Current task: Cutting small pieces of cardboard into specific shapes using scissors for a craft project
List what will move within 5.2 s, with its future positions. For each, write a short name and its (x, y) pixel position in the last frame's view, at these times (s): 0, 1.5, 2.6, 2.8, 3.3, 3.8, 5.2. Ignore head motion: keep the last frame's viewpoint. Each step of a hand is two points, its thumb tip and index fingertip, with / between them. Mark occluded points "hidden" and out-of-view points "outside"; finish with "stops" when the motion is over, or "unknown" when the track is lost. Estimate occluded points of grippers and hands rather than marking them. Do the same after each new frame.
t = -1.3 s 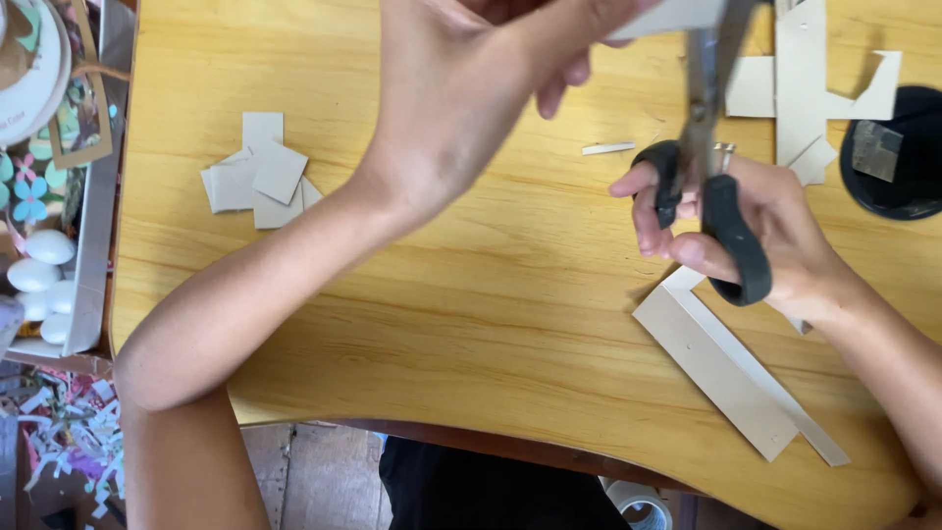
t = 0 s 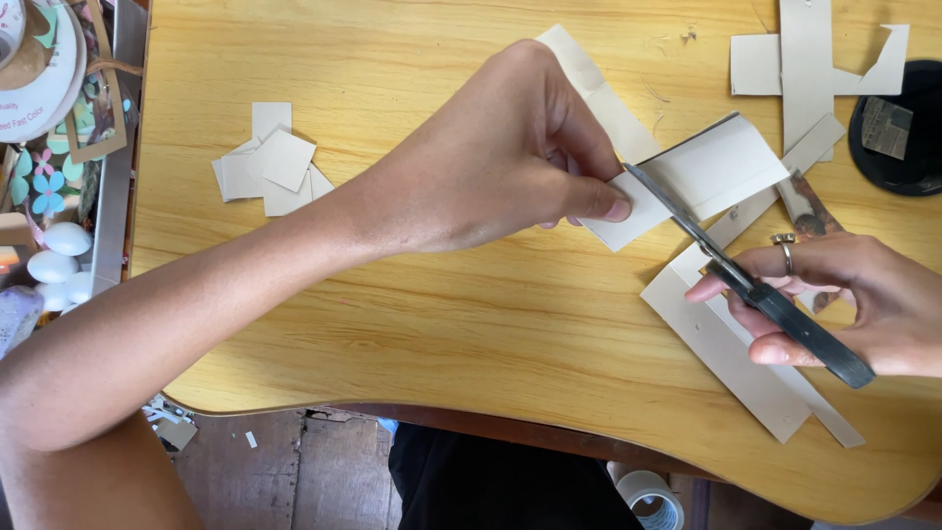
black-handled scissors: (724, 265) (721, 232) (758, 183) (807, 88) (769, 95) (826, 79) (724, 184)
small cardboard square: (626, 213) (625, 185) (612, 149) (672, 146) (659, 202) (711, 69) (747, 66)
small cardboard square: hidden hidden (612, 149) (672, 146) (659, 202) (711, 69) (747, 66)
cardboard piece with thin strips: (706, 165) (703, 127) (641, 115) stops
left hand: (622, 212)/(591, 234) (625, 185)/(590, 198) (606, 162)/(603, 165) (656, 154)/(653, 152) (661, 238)/(662, 222) (695, 101)/(694, 89) (698, 102)/(709, 74)
right hand: (748, 358)/(691, 303) (742, 328)/(705, 283) (730, 284)/(707, 218) (716, 216)/(697, 164) (675, 216)/(695, 218) (723, 205)/(705, 124) (675, 300)/(645, 230)

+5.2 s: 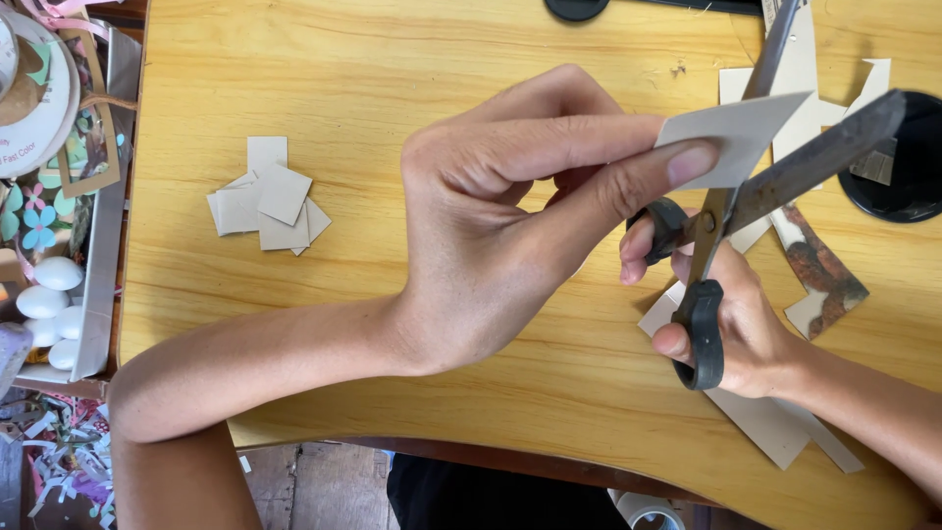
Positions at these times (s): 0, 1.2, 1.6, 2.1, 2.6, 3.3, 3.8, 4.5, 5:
black-handled scissors: (712, 224) (708, 215) (714, 216) (713, 210) (703, 208) (817, 129) (817, 123) (844, 155) (863, 145)
small cardboard square: (729, 137) (722, 127) (724, 147) (717, 149) (710, 149) (673, 159) (645, 138) (639, 149) (635, 150)
small cardboard square: (729, 137) (722, 127) (724, 147) (717, 149) (710, 149) (676, 161) (679, 165) (701, 158) (696, 162)
left hand: (683, 167)/(693, 143) (684, 152)/(683, 130) (689, 168)/(694, 147) (683, 168)/(691, 147) (679, 168)/(687, 149) (673, 188)/(672, 177) (655, 164)/(660, 178) (658, 176)/(667, 186) (661, 183)/(661, 202)
right hand: (668, 338)/(637, 264) (651, 312)/(636, 272) (651, 313)/(640, 264) (652, 302)/(638, 258) (640, 282)/(638, 264) (701, 202)/(703, 185) (694, 194)/(706, 178) (705, 185)/(733, 174) (756, 164)/(758, 155)

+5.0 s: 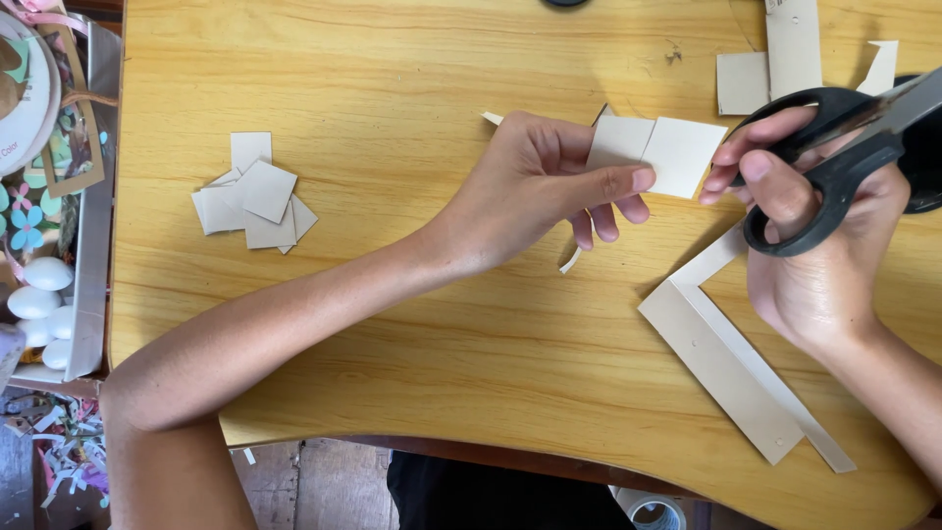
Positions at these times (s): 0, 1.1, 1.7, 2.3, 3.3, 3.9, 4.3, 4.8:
black-handled scissors: (861, 135) (767, 165) (809, 182) (843, 161) (839, 152) (826, 143) (855, 129) (708, 255)
small cardboard square: (620, 144) (624, 130) (622, 98) (619, 139) (632, 162) (392, 182) (274, 192) (274, 192)
small cardboard square: (683, 156) (639, 214) (627, 219) (670, 165) (678, 190) (659, 191) (671, 192) (688, 225)
left hand: (646, 178)/(648, 198) (649, 166)/(631, 194) (638, 141)/(607, 191) (644, 182)/(617, 197) (636, 190)/(571, 212) (388, 140)/(386, 166) (681, 191)/(678, 205) (675, 224)/(685, 232)
right hand: (748, 156)/(752, 146) (651, 252)/(670, 257) (636, 257)/(667, 246) (694, 206)/(715, 191) (686, 211)/(715, 193) (678, 215)/(703, 200) (699, 224)/(705, 198) (627, 349)/(619, 281)

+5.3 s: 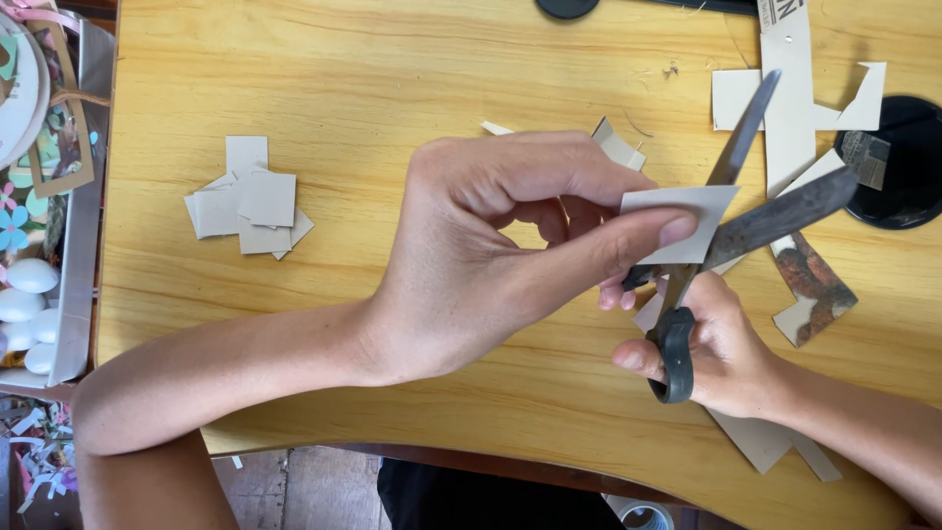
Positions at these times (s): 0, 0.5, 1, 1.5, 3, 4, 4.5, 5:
black-handled scissors: (689, 265) (681, 267) (677, 268) (672, 270) (810, 184) (708, 265) (690, 285) (684, 278)
small cardboard square: (679, 222) (667, 223) (658, 224) (654, 222) (692, 214) (671, 221) (674, 244) (660, 235)
left hand: (669, 240)/(682, 222) (668, 232)/(670, 220) (670, 230)/(664, 229) (664, 228)/(665, 223) (639, 230)/(663, 228) (666, 240)/(687, 213) (675, 254)/(688, 249) (664, 241)/(680, 216)
right hand: (621, 354)/(615, 296) (619, 355)/(624, 312) (616, 356)/(625, 313) (612, 351)/(637, 312) (716, 283)/(681, 270) (659, 365)/(631, 297) (648, 366)/(621, 318) (639, 365)/(620, 320)

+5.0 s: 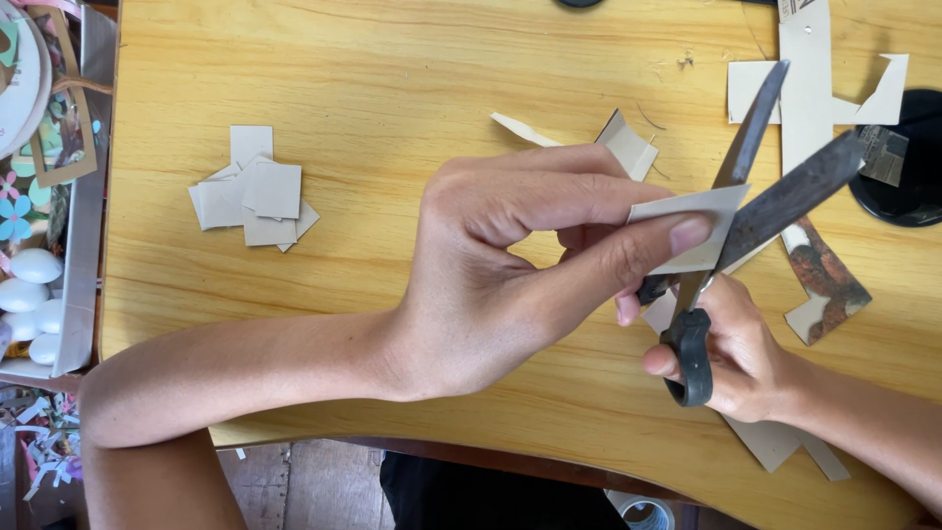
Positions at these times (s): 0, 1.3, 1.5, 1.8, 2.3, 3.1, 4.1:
black-handled scissors: (701, 274) (790, 206) (826, 188) (835, 177) (869, 229) (702, 268) (703, 268)
small cardboard square: (686, 228) (679, 208) (689, 200) (714, 222) (715, 247) (731, 172) (730, 186)
left hand: (690, 235)/(708, 209) (688, 184)/(682, 257) (659, 181)/(683, 212) (700, 240)/(721, 224) (695, 248)/(745, 197) (689, 215)/(683, 230) (690, 223)/(678, 253)
right hand: (654, 362)/(632, 316) (715, 329)/(687, 308) (729, 296)/(683, 295) (736, 288)/(727, 278) (712, 270)/(707, 305) (651, 366)/(625, 291) (645, 363)/(653, 324)

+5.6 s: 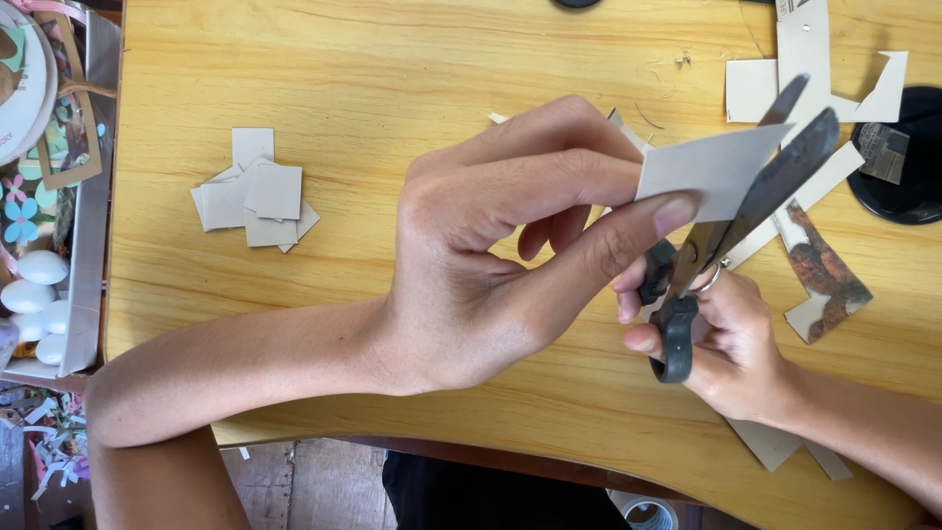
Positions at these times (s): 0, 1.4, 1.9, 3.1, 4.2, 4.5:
black-handled scissors: (695, 253) (729, 236) (847, 118) (690, 248) (682, 246) (681, 244)
small cardboard square: (706, 174) (713, 187) (683, 138) (682, 176) (680, 182) (676, 181)
left hand: (673, 204)/(652, 233) (671, 203)/(669, 224) (647, 137)/(625, 187) (674, 201)/(663, 238) (674, 197)/(658, 260) (671, 198)/(649, 259)
right hand: (631, 335)/(629, 289) (649, 305)/(646, 284) (783, 193)/(720, 161) (635, 348)/(617, 283) (626, 337)/(619, 295) (625, 331)/(621, 294)

